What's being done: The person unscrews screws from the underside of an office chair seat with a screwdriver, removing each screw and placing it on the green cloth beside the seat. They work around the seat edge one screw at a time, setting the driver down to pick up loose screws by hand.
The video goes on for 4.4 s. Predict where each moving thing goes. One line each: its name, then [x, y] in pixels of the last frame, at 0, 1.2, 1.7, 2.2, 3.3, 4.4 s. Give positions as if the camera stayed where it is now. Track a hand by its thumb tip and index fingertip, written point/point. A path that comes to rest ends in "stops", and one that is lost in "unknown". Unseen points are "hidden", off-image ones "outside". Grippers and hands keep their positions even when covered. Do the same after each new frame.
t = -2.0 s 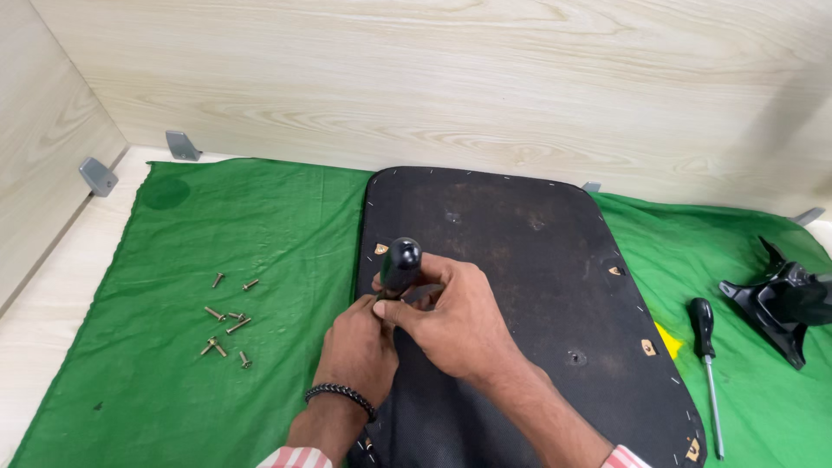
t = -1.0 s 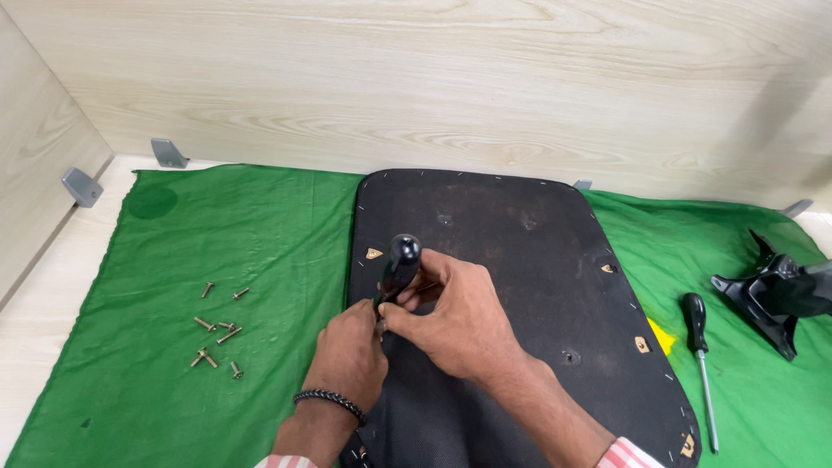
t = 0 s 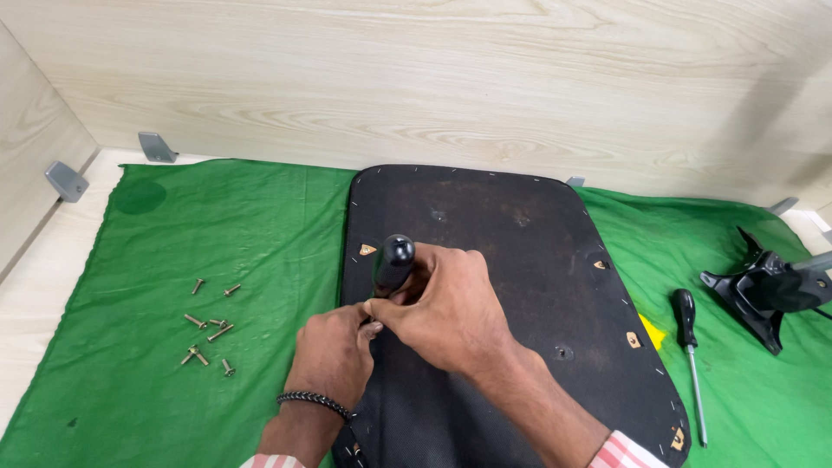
black-handled screwdriver: [391, 270] [389, 269] [400, 282] [388, 289] [402, 280] [411, 299]
left hand: [373, 324]/[372, 314] [374, 319]/[372, 322] [374, 322]/[374, 327] [365, 331]/[363, 332] [377, 328]/[369, 327] [380, 330]/[377, 327]
right hand: [378, 307]/[397, 301] [371, 298]/[381, 264] [377, 312]/[385, 250] [362, 314]/[382, 274] [361, 297]/[417, 284] [397, 322]/[419, 290]

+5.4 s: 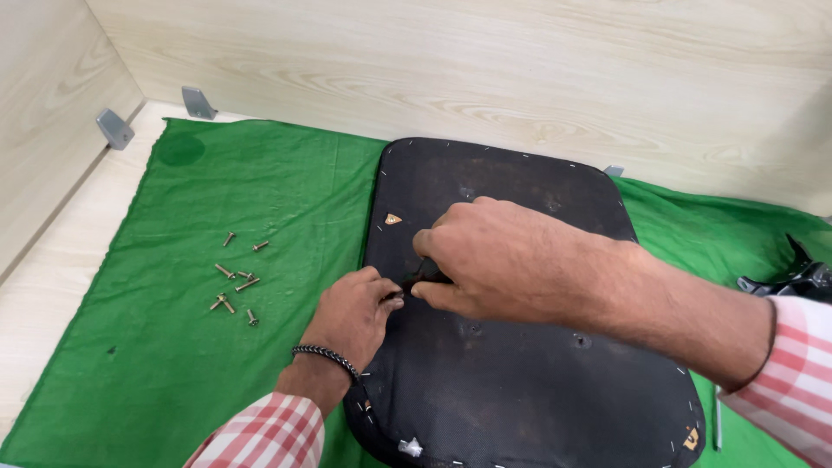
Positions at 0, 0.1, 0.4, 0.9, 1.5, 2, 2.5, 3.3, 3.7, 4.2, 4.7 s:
black-handled screwdriver: [425, 273] [425, 272] [430, 271] [427, 267] [426, 267] [445, 264] [460, 262] [456, 302] [450, 307] [447, 311] [463, 330]
small metal screw: [251, 317] [251, 317] [251, 317] [251, 317] [251, 317] [251, 317] [251, 317] [251, 317] [229, 326] [241, 301] [313, 315]
left hand: [398, 302]/[396, 296] [399, 301]/[397, 296] [382, 307]/[379, 296] [378, 307]/[378, 297] [377, 313]/[371, 295] [384, 319]/[378, 300] [363, 310]/[350, 302] [257, 333]/[244, 310] [251, 329]/[250, 320] [257, 313]/[253, 306] [314, 302]/[322, 298]
right hand: [424, 294]/[449, 268] [421, 295]/[449, 266] [420, 288]/[446, 264] [447, 279]/[463, 251] [415, 291]/[430, 249] [392, 269]/[437, 269] [477, 251]/[495, 265] [502, 304]/[467, 315] [496, 313]/[465, 324] [495, 313]/[461, 326] [498, 318]/[484, 336]

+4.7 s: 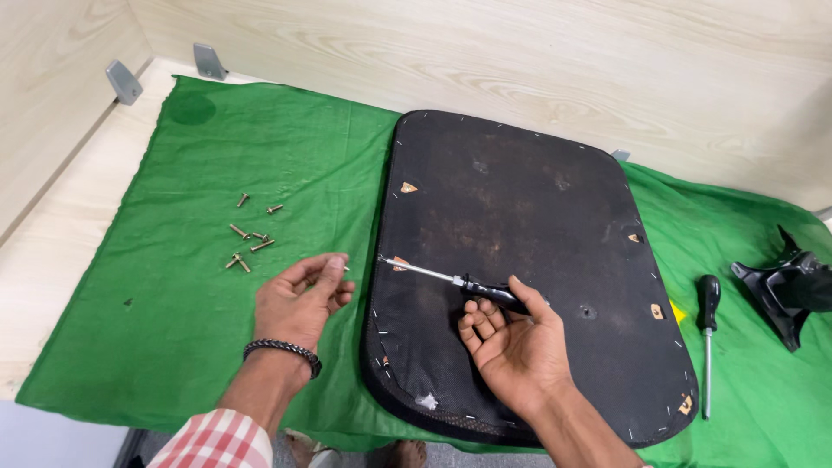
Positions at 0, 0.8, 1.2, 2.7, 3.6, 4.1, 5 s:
black-handled screwdriver: [478, 289] [507, 322] [507, 329] [492, 359] [477, 351] [465, 338] [435, 334]
left hand: [339, 262]/[344, 259] [387, 329]/[378, 323] [389, 340]/[382, 337] [395, 362]/[394, 351] [402, 374]/[396, 360] [411, 377]/[399, 366] [409, 367]/[394, 365]
right hand: [512, 278]/[498, 294] [543, 306]/[528, 329] [542, 312]/[530, 337] [500, 357]/[505, 338] [480, 371]/[476, 340] [432, 368]/[459, 350] [406, 386]/[417, 347]

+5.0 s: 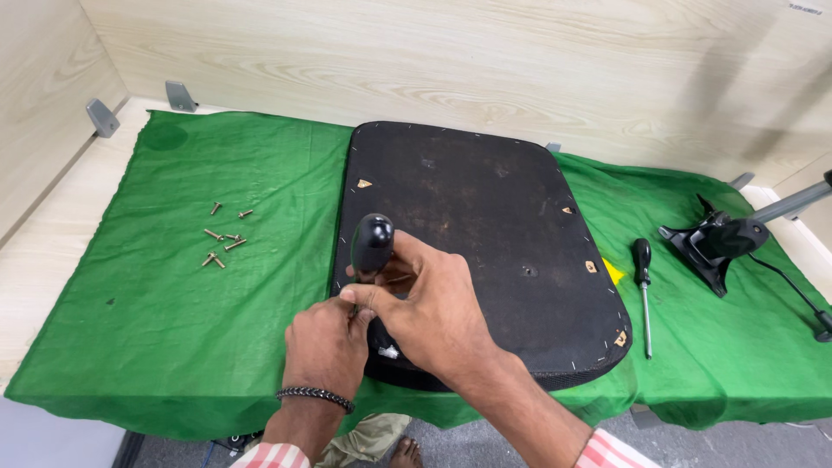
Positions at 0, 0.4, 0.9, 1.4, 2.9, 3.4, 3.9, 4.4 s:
black-handled screwdriver: [369, 254] [381, 258] [380, 255] [375, 251] [383, 256] [381, 256] [377, 259] [387, 251]
left hand: [366, 314]/[354, 315] [354, 324]/[364, 308] [359, 314]/[359, 318] [363, 312]/[367, 302] [371, 308]/[368, 314] [361, 310]/[370, 303] stops
right hand: [348, 292]/[358, 268] [361, 296]/[345, 260] [346, 297]/[373, 281] [356, 294]/[350, 274] [353, 297]/[356, 279] [371, 293]/[349, 261] [350, 295]/[354, 273] [352, 295]/[364, 276]

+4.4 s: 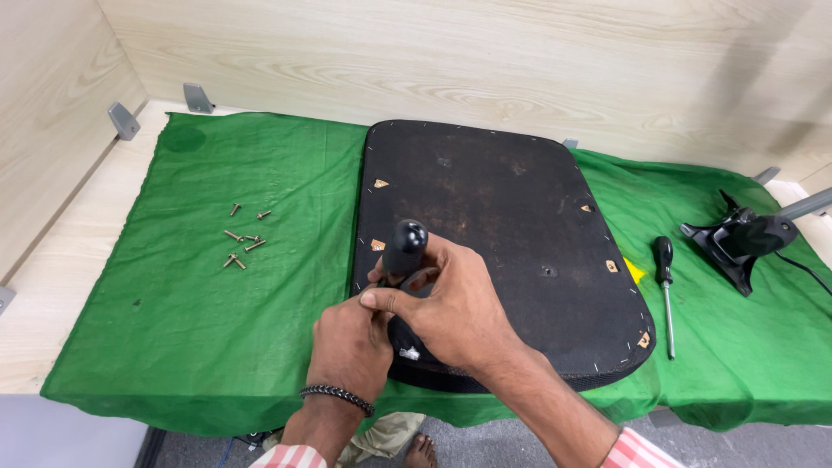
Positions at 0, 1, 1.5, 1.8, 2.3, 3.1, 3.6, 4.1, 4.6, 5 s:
left hand: [382, 309]/[384, 306] [385, 310]/[395, 304] [378, 313]/[385, 300] [383, 309]/[386, 309] [390, 311]/[394, 300] [387, 313]/[385, 320] [388, 309]/[389, 318] [385, 304]/[390, 297] [388, 308]/[393, 300] [385, 326]/[393, 317]
right hand: [369, 300]/[381, 282] [379, 303]/[374, 277] [384, 300]/[368, 269] [376, 301]/[387, 282] [390, 295]/[377, 257] [381, 300]/[395, 276] [377, 300]/[377, 283] [384, 295]/[381, 272] [386, 293]/[377, 255] [378, 296]/[379, 267]

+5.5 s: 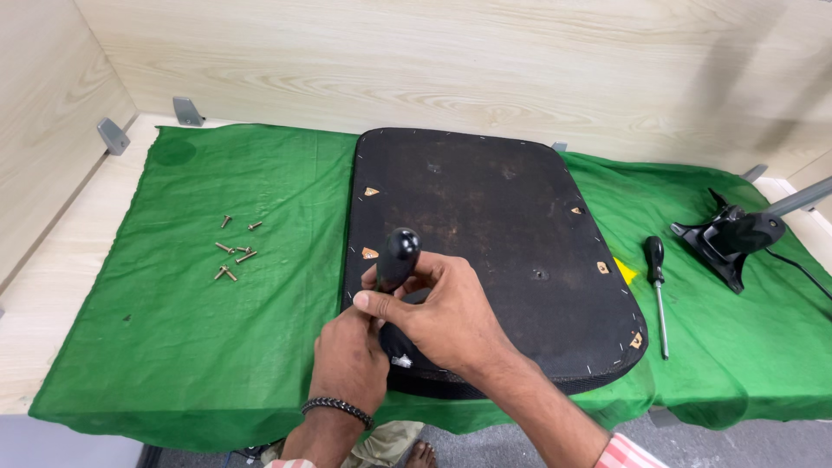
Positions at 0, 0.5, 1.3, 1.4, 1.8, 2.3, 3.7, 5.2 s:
black-handled screwdriver: [395, 265] [385, 264] [375, 257] [378, 253] [385, 263] [401, 271] [394, 268] [379, 274]
left hand: [372, 320]/[379, 313] [371, 319]/[379, 321] [375, 308]/[382, 293] [375, 313]/[384, 295] [379, 311]/[387, 304] [376, 320]/[386, 321] [376, 316]/[382, 323] [366, 325]/[379, 314]
right hand: [365, 303]/[371, 291] [360, 305]/[379, 295] [373, 303]/[360, 281] [371, 299]/[376, 288] [365, 301]/[356, 271] [369, 309]/[376, 288] [364, 307]/[375, 292] [378, 315]/[369, 292]

